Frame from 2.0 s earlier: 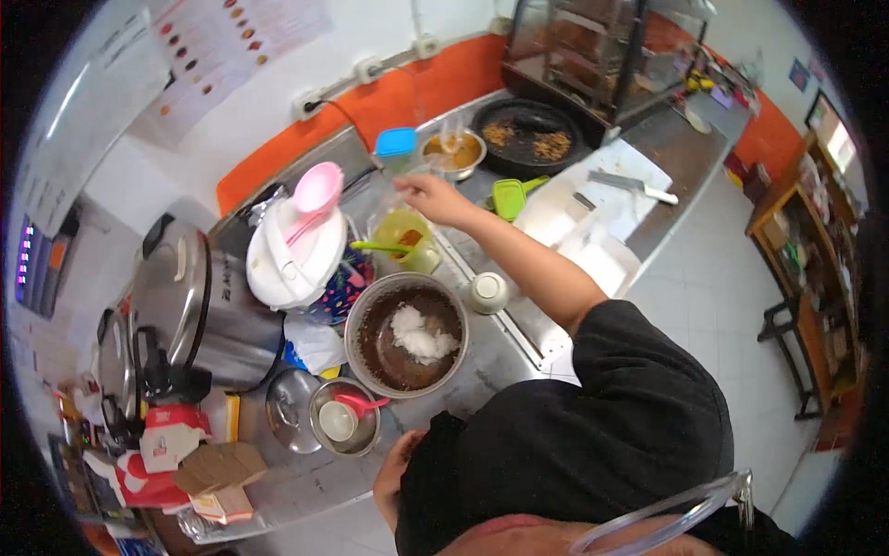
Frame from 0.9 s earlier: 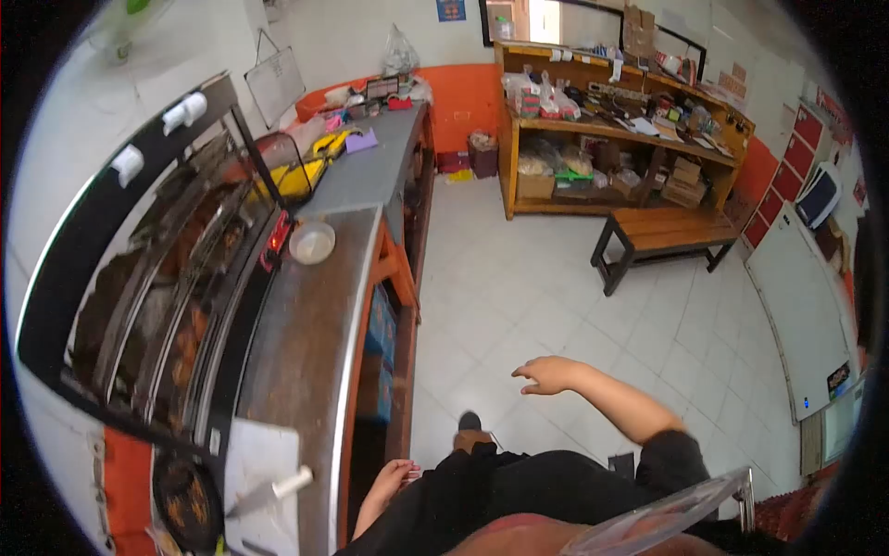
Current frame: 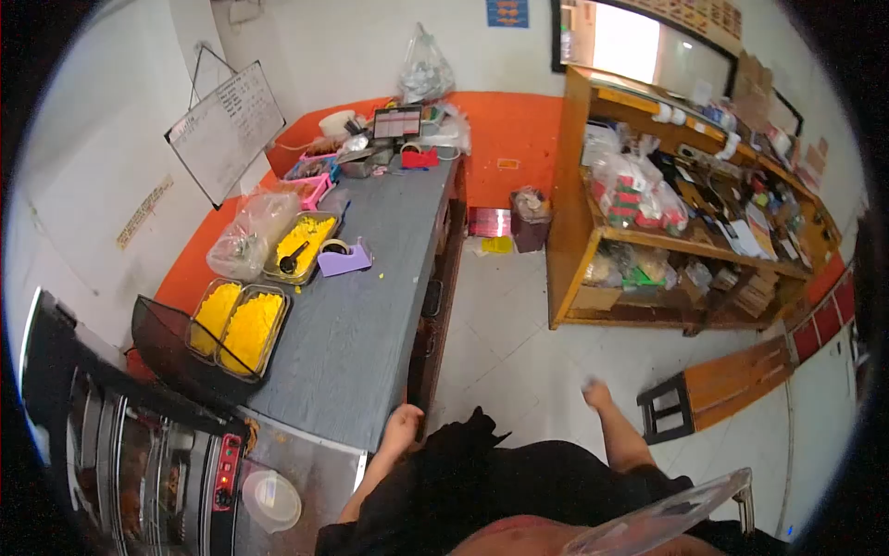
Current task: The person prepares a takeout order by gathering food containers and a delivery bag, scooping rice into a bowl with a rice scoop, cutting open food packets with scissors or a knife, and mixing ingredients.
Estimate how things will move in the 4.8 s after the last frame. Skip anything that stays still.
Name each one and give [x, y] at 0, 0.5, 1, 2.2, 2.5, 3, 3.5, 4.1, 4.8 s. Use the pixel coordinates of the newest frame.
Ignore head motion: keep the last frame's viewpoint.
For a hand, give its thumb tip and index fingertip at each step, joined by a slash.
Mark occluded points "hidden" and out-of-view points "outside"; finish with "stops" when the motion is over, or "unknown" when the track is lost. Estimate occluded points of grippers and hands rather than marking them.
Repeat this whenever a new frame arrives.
pink-handled scissors: hidden [382, 172] [382, 172] [404, 180] [407, 176] [429, 174] [426, 177] [400, 118] [439, 138]
orange sauce packet: hidden hidden hidden hidden hidden hidden [285, 197] [388, 137] [404, 137]
left hand: [415, 410]/[418, 418] [388, 248]/[387, 247] [334, 185]/[331, 186] [280, 202]/[268, 202] [280, 196]/[277, 198] [286, 203]/[282, 204] [280, 195]/[277, 198] [372, 141]/[369, 139] [411, 140]/[405, 138]
right hand: [581, 397]/[584, 392] [437, 242]/[432, 236] [379, 179]/[376, 168] [412, 177]/[410, 175] [416, 174]/[416, 172] [431, 177]/[434, 179] [435, 184]/[435, 185] [400, 130]/[398, 123] [441, 151]/[443, 146]

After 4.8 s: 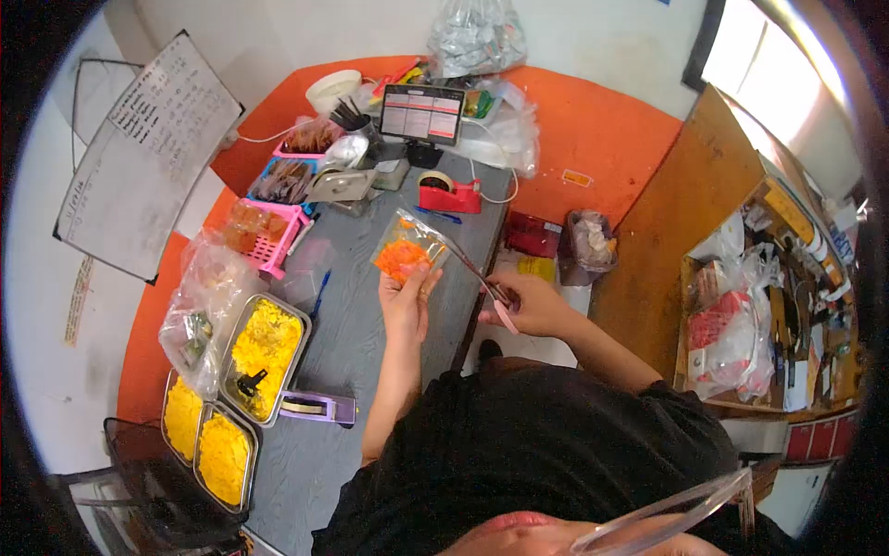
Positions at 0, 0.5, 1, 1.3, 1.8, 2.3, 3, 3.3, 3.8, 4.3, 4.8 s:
pink-handled scissors: [485, 284] [554, 247] [622, 181] [640, 164] [633, 211] [503, 311] [338, 552] outside hidden hidden hidden
orange sauce packet: [407, 253] [496, 220] [589, 184] [614, 170] [606, 190] [512, 396] outside outside hidden hidden hidden
left hand: [422, 265]/[410, 251] [512, 240]/[501, 215] [597, 200]/[593, 186] [622, 185]/[621, 177] [610, 199]/[609, 197] [545, 414]/[516, 385] outside outside unknown
right hand: [484, 312]/[490, 284] [535, 273]/[542, 253] [603, 206]/[614, 195] [627, 182]/[638, 172] [616, 214]/[619, 221] [487, 323]/[471, 304] [332, 517]/[325, 510] outside unknown

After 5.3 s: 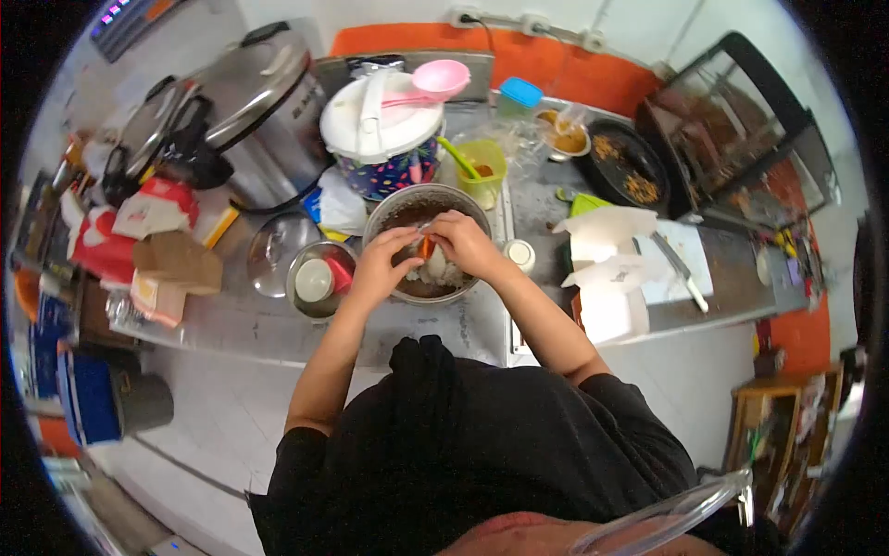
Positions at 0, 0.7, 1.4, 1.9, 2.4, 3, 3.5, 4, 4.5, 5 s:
orange sauce packet: [425, 246] [418, 257] [417, 257] [418, 250] [418, 249] [415, 246] [420, 250] [417, 254] [414, 256] [465, 246]
left hand: [419, 259]/[415, 232] [418, 255]/[418, 250] [417, 253]/[415, 252] [414, 246]/[415, 243] [413, 246]/[414, 243] [408, 238]/[408, 234] [411, 246]/[417, 242] [411, 256]/[414, 252] [413, 259]/[408, 249] [342, 262]/[331, 244]
right hand: [436, 239]/[428, 233] [427, 267]/[428, 254] [420, 263]/[423, 256] [416, 260]/[423, 254] [419, 258]/[422, 253] [418, 263]/[413, 242] [417, 255]/[421, 249] [419, 263]/[423, 258] [419, 270]/[422, 267] [477, 247]/[482, 237]

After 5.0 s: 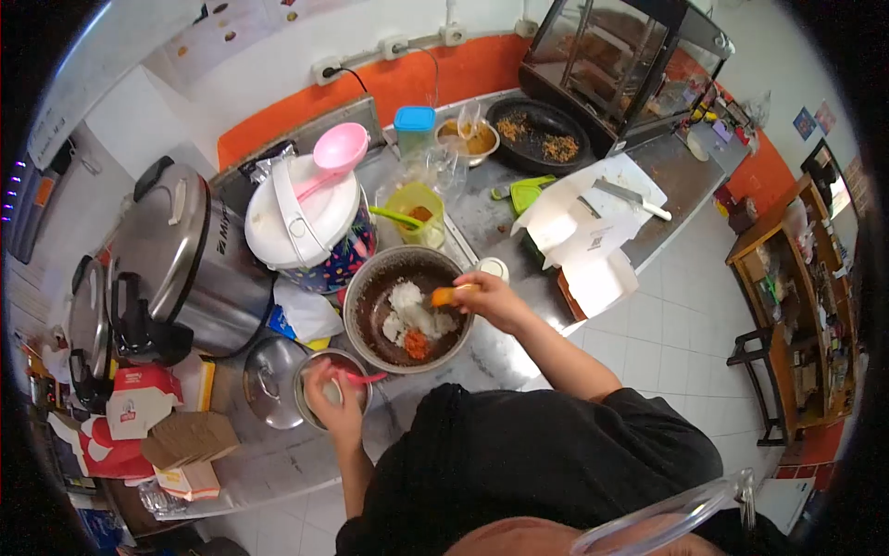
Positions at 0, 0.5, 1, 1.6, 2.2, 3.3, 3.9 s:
orange sauce packet: [444, 296] [382, 152] [404, 168] [414, 158] hidden hidden hidden
red rice scoop: [353, 378] [341, 372] [341, 369] [338, 367] [320, 295] hidden hidden
clear plastic bag with empty wrappers: [424, 170] [424, 170] [424, 170] [398, 170] [391, 165] [606, 212] hidden
left hand: [346, 373]/[326, 362] [318, 369]/[306, 365] [314, 359]/[304, 355] [308, 364]/[301, 361] [370, 214]/[369, 200] [653, 351]/[659, 338] [664, 298]/[657, 299]
right hand: [457, 291]/[455, 280] [383, 145]/[383, 138] [408, 169]/[400, 163] [401, 152]/[377, 137] [405, 151]/[400, 143] [665, 397]/[669, 383] [732, 360]/[732, 352]

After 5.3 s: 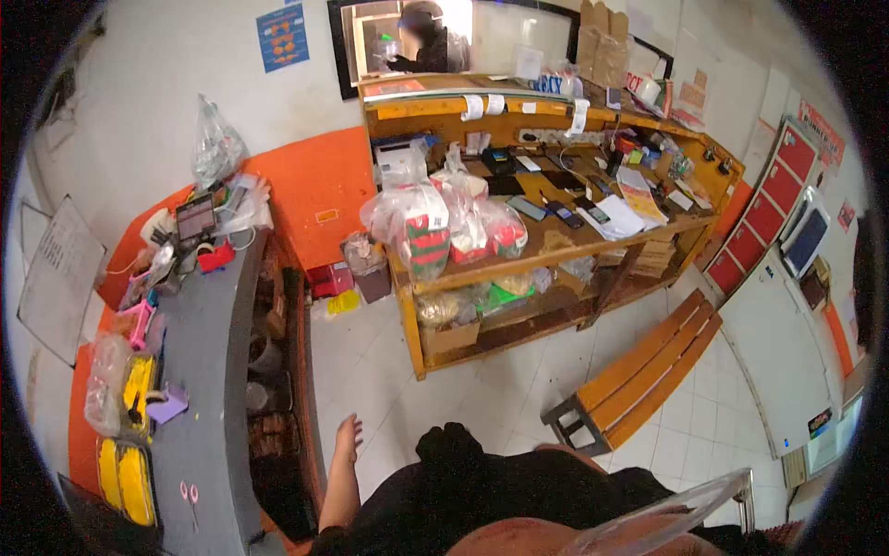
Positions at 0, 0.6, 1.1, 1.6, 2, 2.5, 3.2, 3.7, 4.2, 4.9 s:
bagged red takeout box with receipt: [506, 232] [506, 232] [506, 232] [506, 232] [506, 232] [506, 232] [506, 232] [500, 227] [489, 257] [471, 147]
left hand: [354, 417]/[356, 418] [393, 285]/[398, 293] [400, 293]/[399, 297] [400, 259]/[398, 252] [419, 178]/[417, 163] [399, 210]/[400, 200] [397, 214]/[398, 204] [468, 173]/[471, 165] [498, 234]/[496, 223] [474, 120]/[468, 110]
right hand: [520, 447]/[517, 446] [569, 286]/[559, 295] [534, 243]/[526, 244] [566, 262]/[558, 265] [557, 182]/[562, 179] [474, 249]/[463, 241] [460, 227]/[453, 218] [488, 198]/[483, 190] [514, 225]/[514, 237] [501, 142]/[507, 128]

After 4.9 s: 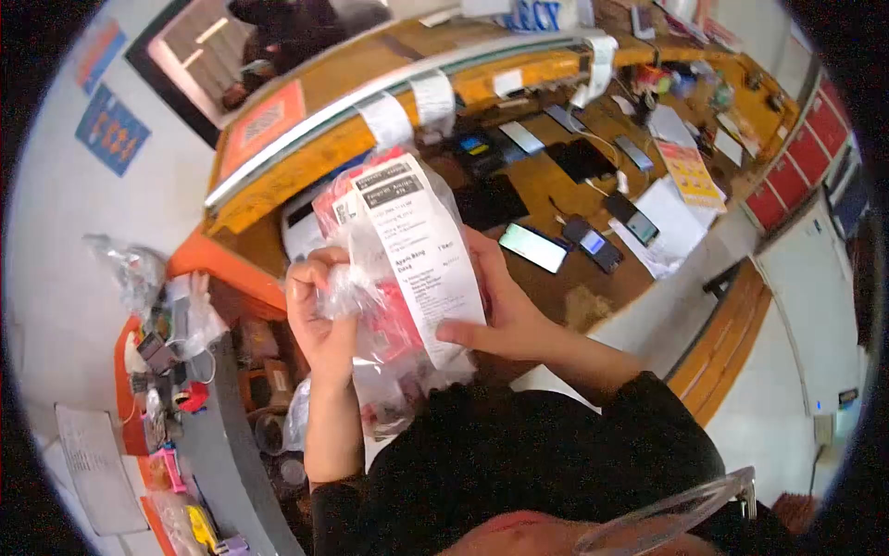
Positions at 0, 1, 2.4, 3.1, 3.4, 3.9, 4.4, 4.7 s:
bagged red takeout box with receipt: [397, 257] [290, 289] hidden hidden hidden hidden hidden hidden
left hand: [356, 298]/[327, 284] [248, 330]/[210, 313] outside outside outside unknown
right hand: [443, 336]/[459, 233] [328, 331]/[320, 240] outside outside unknown

